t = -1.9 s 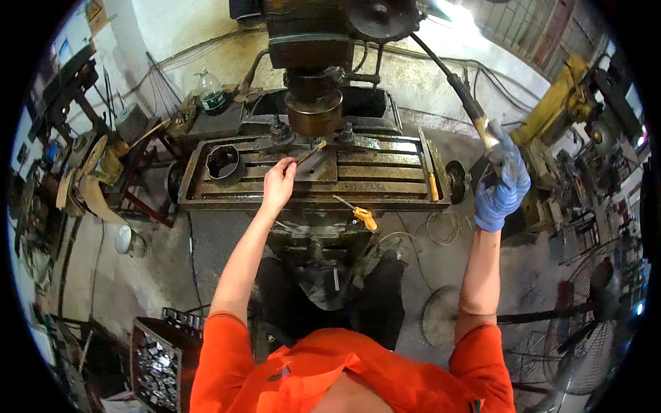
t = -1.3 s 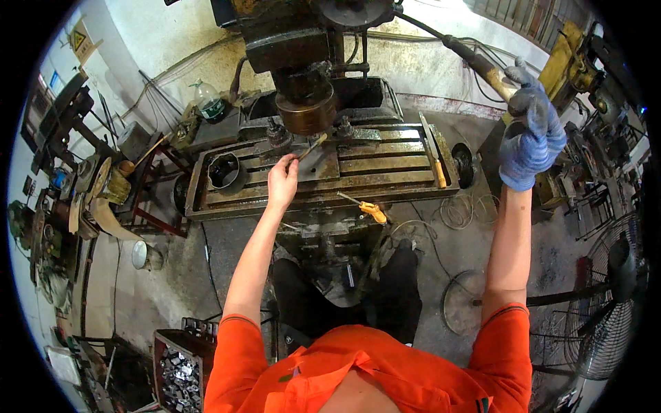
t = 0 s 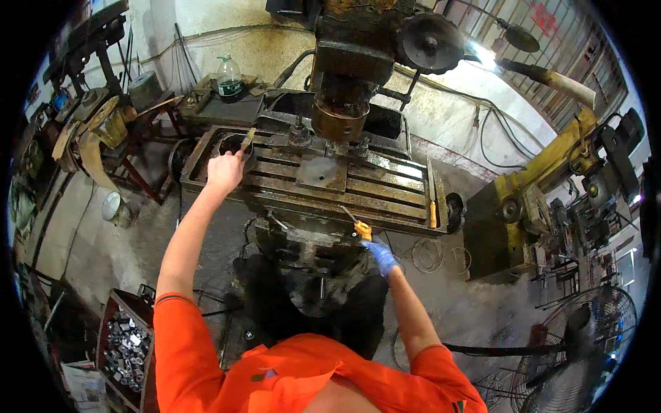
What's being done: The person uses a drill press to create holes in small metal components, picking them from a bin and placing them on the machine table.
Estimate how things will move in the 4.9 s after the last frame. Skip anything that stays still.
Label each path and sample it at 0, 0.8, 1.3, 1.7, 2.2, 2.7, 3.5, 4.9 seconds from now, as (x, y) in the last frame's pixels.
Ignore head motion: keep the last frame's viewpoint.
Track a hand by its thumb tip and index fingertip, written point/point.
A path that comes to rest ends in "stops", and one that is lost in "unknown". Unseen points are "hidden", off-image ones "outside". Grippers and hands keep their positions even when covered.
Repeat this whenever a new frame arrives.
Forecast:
yellow air blow gun: (360, 227) (360, 206) (340, 187) (320, 238) (285, 279) (308, 278) (316, 280) (330, 275)
small metal block: hidden hidden hidden hidden hidden hidden (136, 332) (284, 227)
left hand: (242, 162)/(238, 156) (234, 209)/(241, 200) (238, 214)/(243, 205) (266, 220)/(273, 210) (212, 260)/(215, 248) (136, 333)/(131, 337) (136, 331)/(129, 334) (285, 220)/(275, 228)
right hand: (361, 243)/(364, 239) (370, 225)/(385, 216) (347, 204)/(361, 203) (334, 258)/(347, 250) (300, 295)/(313, 284) (320, 295)/(327, 284) (324, 299)/(329, 285) (335, 292)/(349, 284)

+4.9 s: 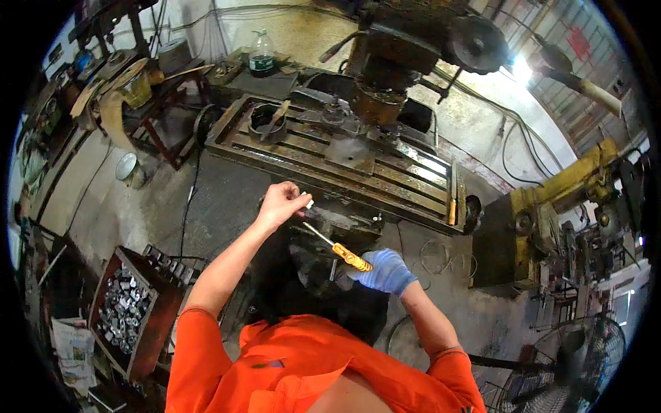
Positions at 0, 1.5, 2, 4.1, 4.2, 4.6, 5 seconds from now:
yellow air blow gun: (347, 255) (383, 217) stops
drill press feed lever: (570, 82) (570, 82) (560, 113) (514, 146) (514, 146) (511, 149) (514, 144)
small metal block: (307, 201) (358, 132) stops
left hand: (309, 194)/(298, 201) (356, 138)/(348, 129) (357, 139)/(354, 128) (311, 165)/(312, 158) (311, 165)/(312, 159) (299, 164)/(301, 158) (213, 181)/(213, 175)
right hand: (349, 273)/(364, 267) (480, 201)/(486, 190) (602, 152)/(599, 134) (535, 206)/(529, 185) (533, 206)/(528, 186) (529, 206)/(517, 188) (534, 195)/(530, 183)

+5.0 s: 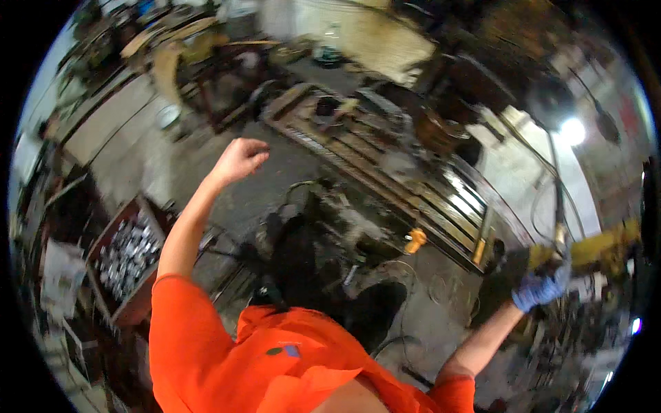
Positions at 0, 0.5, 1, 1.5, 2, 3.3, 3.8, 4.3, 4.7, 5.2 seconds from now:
yellow air blow gun: (416, 239) (416, 239) (416, 239) (416, 239) (413, 236) (424, 194) (436, 232) (413, 234) stops
drill press feed lever: (560, 206) (571, 212) (595, 196) (621, 176) (621, 176) (621, 176) (621, 176) (621, 176) (621, 176) (623, 168)
small metal block: hidden hidden (147, 215) (162, 182) (189, 137) (339, 164) (397, 166) (403, 160) (419, 153) (420, 152)
left hand: (264, 156)/(265, 149) (140, 212)/(137, 209) (149, 221)/(146, 213) (129, 218)/(128, 212) (183, 145)/(187, 130) (340, 161)/(330, 158) (400, 172)/(389, 164) (397, 166)/(399, 159) (413, 160)/(414, 153) (409, 156)/(410, 144)
right hand: (561, 258)/(561, 245) (578, 252)/(585, 250) (617, 233)/(623, 227) (579, 264)/(584, 246) (402, 241)/(403, 241) (422, 212)/(431, 218) (429, 249)/(436, 255) (409, 242)/(416, 239) (440, 266)/(448, 260) unknown

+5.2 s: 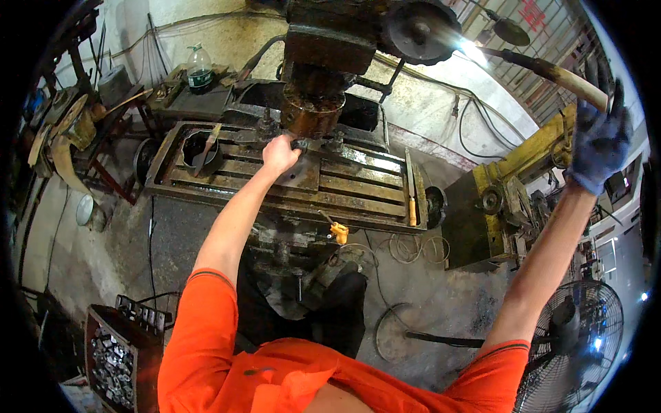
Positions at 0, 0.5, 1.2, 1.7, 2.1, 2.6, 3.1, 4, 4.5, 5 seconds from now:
small wooden-handled oil brush: (208, 147) (208, 147) (208, 147) (208, 147) (208, 147) (202, 146) (270, 143) (256, 155) (206, 147) (204, 151)
drill press feed lever: (544, 69) (498, 124) (496, 123) (487, 129) (481, 132) (485, 137) (486, 137) (473, 143) (462, 147) (470, 141)
left hand: (292, 152)/(288, 140) (293, 151)/(288, 143) (293, 150)/(284, 145) (294, 151)/(281, 149) (276, 152)/(274, 137) (202, 168)/(196, 153) (262, 149)/(262, 146) (236, 165)/(237, 161) (201, 171)/(198, 158) (133, 203)/(125, 193)
right hand: (595, 109)/(596, 85) (564, 185)/(544, 169) (554, 171)/(533, 160) (544, 185)/(520, 178) (529, 192)/(510, 173) (525, 191)/(511, 167) (532, 191)/(509, 182) (509, 202)/(491, 201) (497, 208)/(474, 204) (503, 204)/(496, 186)

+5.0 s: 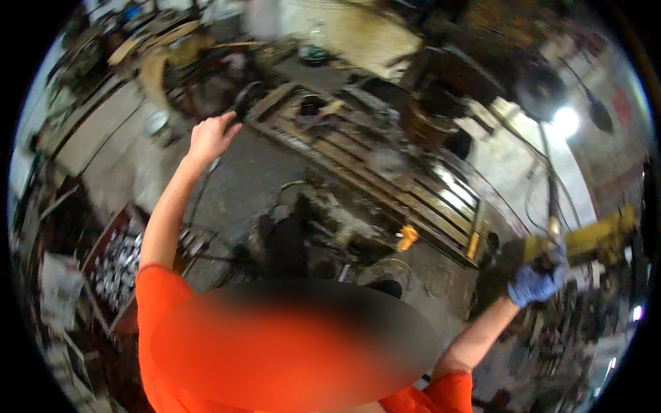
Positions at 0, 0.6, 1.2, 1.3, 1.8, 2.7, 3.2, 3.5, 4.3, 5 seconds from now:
yellow air blow gun: (407, 235) (407, 235) (407, 235) (407, 235) (407, 235) (433, 228) (414, 177) (422, 215) (434, 227) (407, 235)
drill press feed lever: (554, 201) (570, 198) (597, 180) (599, 182) (614, 167) stops
small metal block: hidden (130, 226) hidden hidden hidden (182, 144) (258, 152) (342, 172) (390, 159) (404, 152)
left hand: (240, 125)/(234, 114) (135, 227)/(129, 222) (137, 218)/(130, 224) (135, 219)/(128, 225) (132, 220)/(125, 224) (167, 142)/(172, 144) (246, 149)/(249, 148) (337, 162)/(335, 165) (386, 166)/(385, 158) (395, 158)/(397, 153)
right hand: (557, 267)/(557, 250) (581, 241)/(591, 237) (619, 220)/(628, 210) (620, 225)/(630, 213) (438, 264)/(442, 256) (427, 242)/(440, 236) (414, 196)/(416, 197) (416, 235)/(428, 245) (423, 242)/(427, 239) (420, 261)/(428, 258)

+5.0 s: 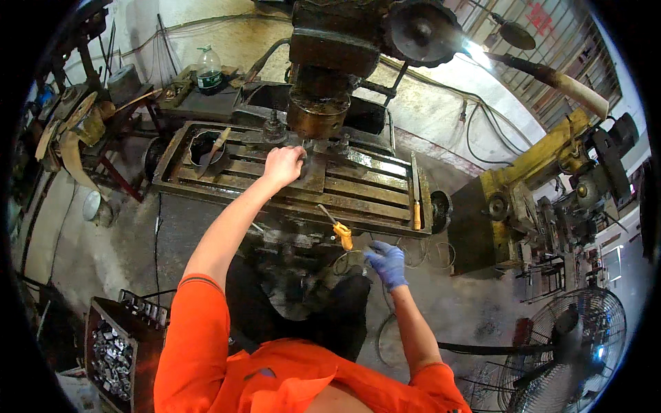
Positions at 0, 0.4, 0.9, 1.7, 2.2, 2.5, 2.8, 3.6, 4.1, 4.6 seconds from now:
small wooden-handled oil brush: (215, 149) (215, 149) (215, 149) (215, 149) (215, 149) (212, 147) (281, 144) (293, 155) (215, 136) (211, 147)
drill press feed lever: (543, 73) (543, 73) (544, 94) (489, 132) (492, 137) (493, 137) (492, 137) (481, 143) (474, 149) (479, 146)
left hand: (300, 162)/(301, 155) (305, 155)/(301, 147) (308, 152)/(303, 142) (302, 151)/(298, 141) (212, 166)/(201, 146) (209, 162)/(206, 154) (273, 149)/(272, 147) (280, 160)/(280, 157) (208, 151)/(206, 145) (196, 170)/(188, 154)
right hand: (366, 252)/(373, 244) (447, 229)/(450, 221) (581, 127)/(592, 115) (538, 205)/(521, 193) (541, 201)/(520, 196) (539, 196)/(521, 186) (541, 201)/(521, 191) (524, 210)/(503, 210) (509, 216)/(490, 214) (515, 213)/(501, 194)

